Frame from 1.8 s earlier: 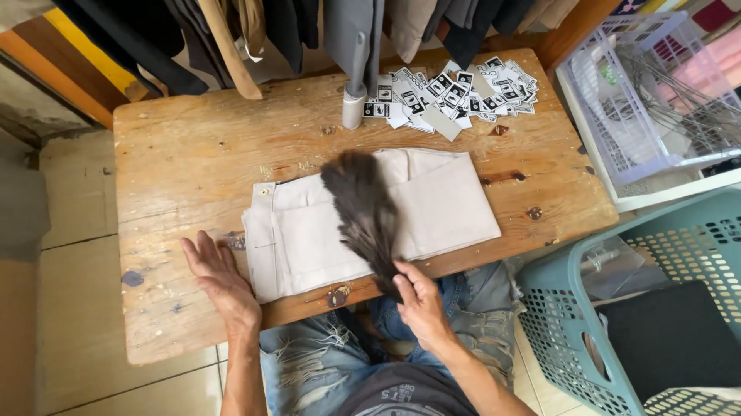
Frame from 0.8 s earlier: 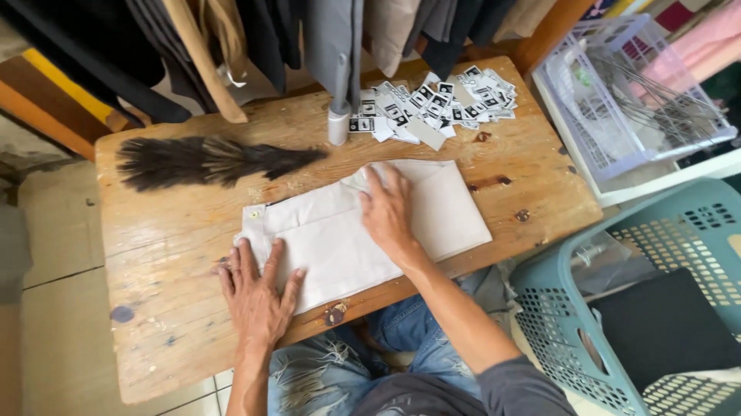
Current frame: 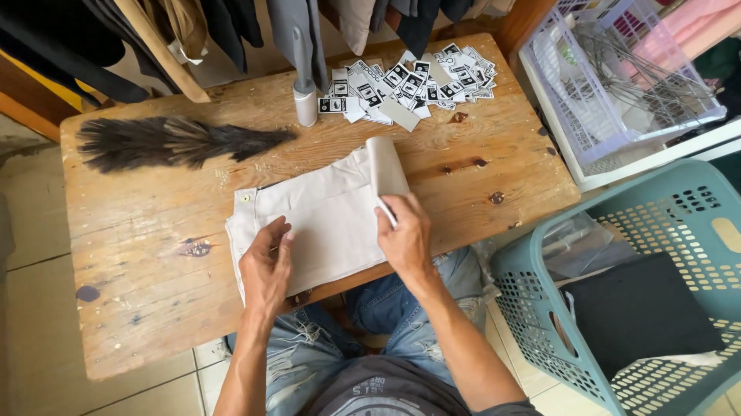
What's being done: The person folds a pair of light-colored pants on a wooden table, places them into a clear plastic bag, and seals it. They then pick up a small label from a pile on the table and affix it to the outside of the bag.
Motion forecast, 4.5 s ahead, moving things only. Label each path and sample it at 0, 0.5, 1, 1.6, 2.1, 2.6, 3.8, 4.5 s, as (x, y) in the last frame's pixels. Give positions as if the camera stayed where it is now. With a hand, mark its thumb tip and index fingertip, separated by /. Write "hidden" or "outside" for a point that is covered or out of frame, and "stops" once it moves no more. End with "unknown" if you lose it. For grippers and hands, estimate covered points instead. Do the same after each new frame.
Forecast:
cream-colored pants: (324, 225) (351, 213) (355, 197) stops
clear plastic zip bag: (581, 246) (581, 246) (581, 246) (581, 246) (587, 245) (590, 240) (638, 268) (665, 291)
left hand: (289, 233)/(285, 220) (317, 251)/(304, 229) (331, 234)/(314, 209) (323, 218)/(306, 214) (487, 194)/(494, 184) (542, 250)/(542, 246) (561, 266)/(562, 240) (589, 267)/(584, 263)
right hand: (378, 209)/(379, 200) (472, 200)/(488, 188) (503, 267)/(499, 261) (612, 261)/(599, 254) (597, 251)/(595, 249) (598, 248)/(594, 251) (725, 310)/(726, 299) outside

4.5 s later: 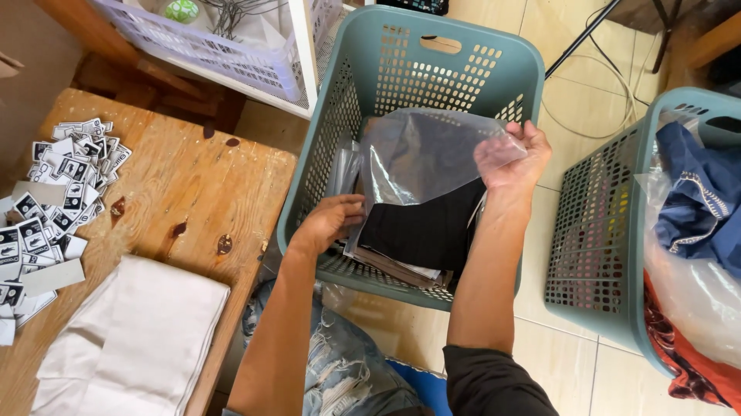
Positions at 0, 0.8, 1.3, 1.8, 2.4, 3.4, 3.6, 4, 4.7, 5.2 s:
clear plastic zip bag: (431, 156) (417, 162) (391, 165) (286, 281) (182, 362) (135, 365) (125, 375) (123, 356) (108, 413) outside
left hand: (360, 204)/(363, 195) (352, 205)/(344, 195) (309, 203)/(303, 185) (205, 338)/(166, 314) (128, 415)/(99, 410) outside outside outside outside outside
right hand: (525, 124)/(512, 128) (496, 126)/(510, 121) (491, 111)/(484, 101) (362, 236)/(350, 212) (174, 405)/(170, 401) (117, 391)/(105, 387) outside/(114, 401) (113, 353)/(115, 356) (166, 378)/(156, 364) (150, 339)/(143, 338)

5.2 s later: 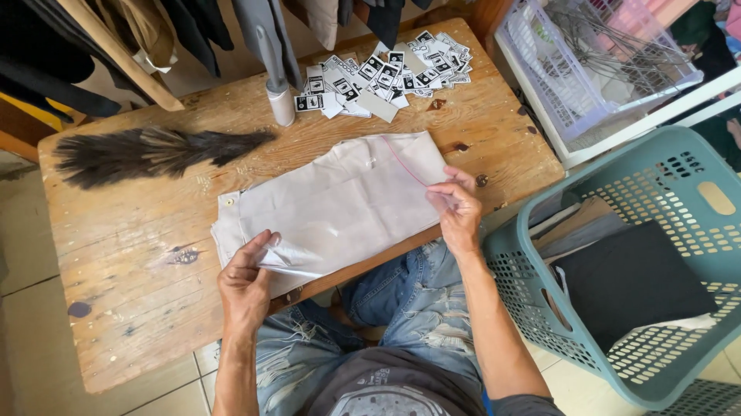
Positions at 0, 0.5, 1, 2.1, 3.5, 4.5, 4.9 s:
cream-colored pants: (336, 211) (336, 211) (336, 211) (336, 211) (336, 211) (284, 235) (283, 237)
clear plastic zip bag: (347, 210) (300, 218) (295, 228) (300, 227) (262, 247) (247, 249) (247, 249)
left hand: (274, 264)/(268, 232) (204, 228)/(205, 236) (223, 257)/(208, 252) (228, 255)/(195, 242) (321, 220)/(321, 209) (330, 227)/(328, 220) (317, 229)/(320, 210)
right hand: (428, 192)/(429, 188) (394, 153)/(403, 144) (362, 183)/(369, 156) (369, 187)/(370, 163) (341, 197)/(335, 194) (410, 163)/(355, 155) (370, 180)/(334, 166)

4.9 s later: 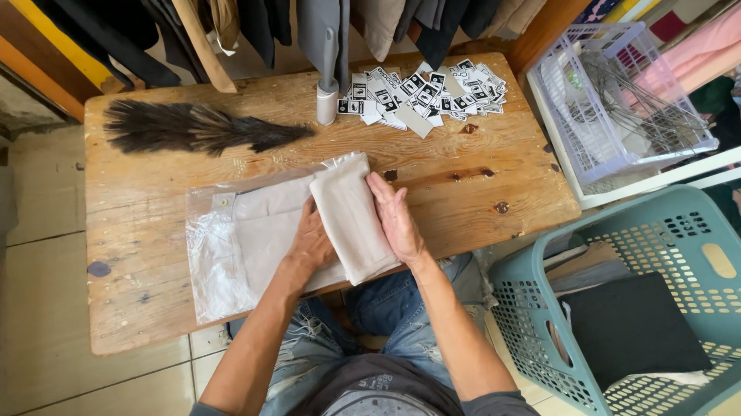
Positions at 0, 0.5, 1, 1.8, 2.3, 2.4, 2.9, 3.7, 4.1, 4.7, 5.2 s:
cream-colored pants: (318, 229) (291, 238) (298, 240) (295, 236) (298, 232) stops
clear plastic zip bag: (272, 237) (162, 268) (178, 266) (169, 266) stops
left hand: (345, 227)/(350, 210) (250, 233)/(248, 203) (242, 232)/(236, 208) (304, 230)/(291, 214) (302, 219)/(295, 210) (302, 220)/(295, 212) (301, 226)/(293, 215) (299, 212)/(293, 214) stops
right hand: (411, 187)/(373, 169) (331, 213)/(334, 186) (359, 205)/(358, 178) (328, 205)/(347, 175) (347, 190)/(354, 165) (339, 191)/(346, 163) (326, 193)/(337, 162) (345, 303)/(339, 281) (333, 305)/(322, 281) (332, 304)/(332, 274) (367, 283)/(373, 263)

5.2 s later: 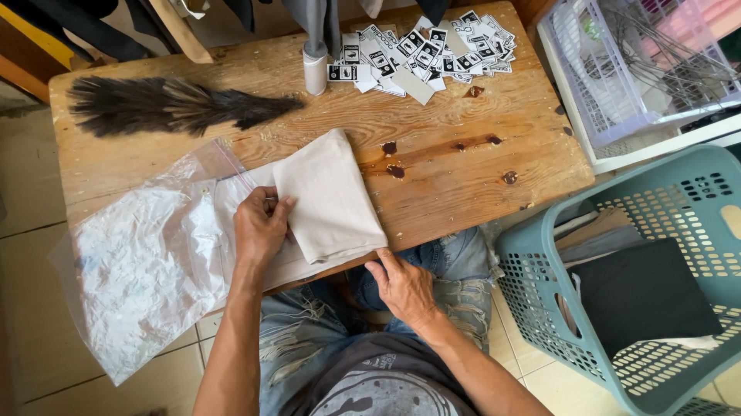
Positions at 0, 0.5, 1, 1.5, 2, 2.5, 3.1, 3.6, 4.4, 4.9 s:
cream-colored pants: (295, 213) (298, 214) (293, 215) (293, 215) (311, 216) (387, 199) (380, 197) (374, 207) stops
clear plastic zip bag: (154, 259) (154, 259) (154, 259) (154, 259) (167, 263) (171, 264) (173, 256) (170, 258) (170, 249) (173, 234)
left hand: (292, 199)/(287, 197) (290, 200)/(285, 195) (287, 203)/(277, 166) (285, 204)/(282, 174) (254, 207)/(229, 187) (250, 218)/(218, 195) (260, 226)/(232, 196) (289, 181)/(282, 158) (290, 173)/(284, 162) (282, 197)/(258, 183)
right hand: (369, 265)/(374, 243) (342, 172)/(352, 134) (304, 170)/(328, 138) (308, 202)/(335, 168) (309, 196)/(329, 161) (383, 139)/(404, 113) (315, 193)/(319, 156) (321, 189)/(328, 148) (339, 165)/(337, 143) (314, 273)/(300, 213)

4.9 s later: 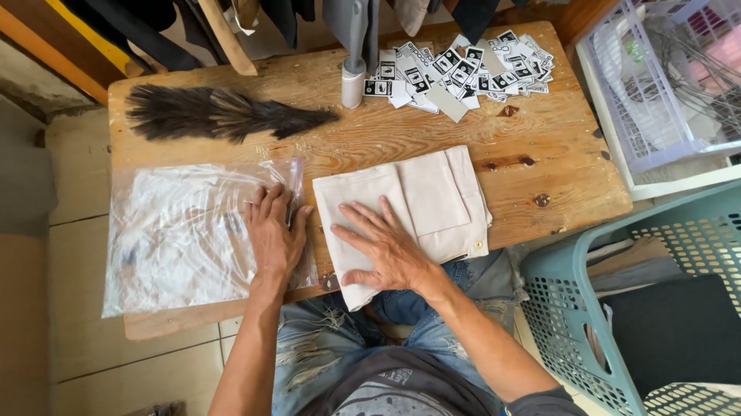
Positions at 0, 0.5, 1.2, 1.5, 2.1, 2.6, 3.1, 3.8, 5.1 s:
cream-colored pants: (399, 220) (401, 224) (381, 219) (373, 201) (372, 202) (370, 202) (368, 205) (368, 208) (360, 214)
clear plastic zip bag: (208, 237) (206, 230) (205, 228) (202, 230) (197, 238) (196, 238) (192, 237) (196, 247) (189, 236)
left hand: (311, 208)/(290, 193) (294, 201)/(291, 205) (290, 199)/(292, 207) (289, 200)/(289, 199) (307, 220)/(293, 219) (287, 221)/(286, 215) (284, 220)/(285, 214) (289, 300)/(290, 304) (293, 269)/(294, 268)
right hand: (339, 287)/(329, 226) (373, 280)/(336, 268) (346, 286)/(329, 265) (338, 252)/(301, 233) (320, 276)/(311, 259) (307, 270)/(309, 260) (303, 281)/(304, 278) (308, 271)/(302, 270) (297, 177)/(277, 139)

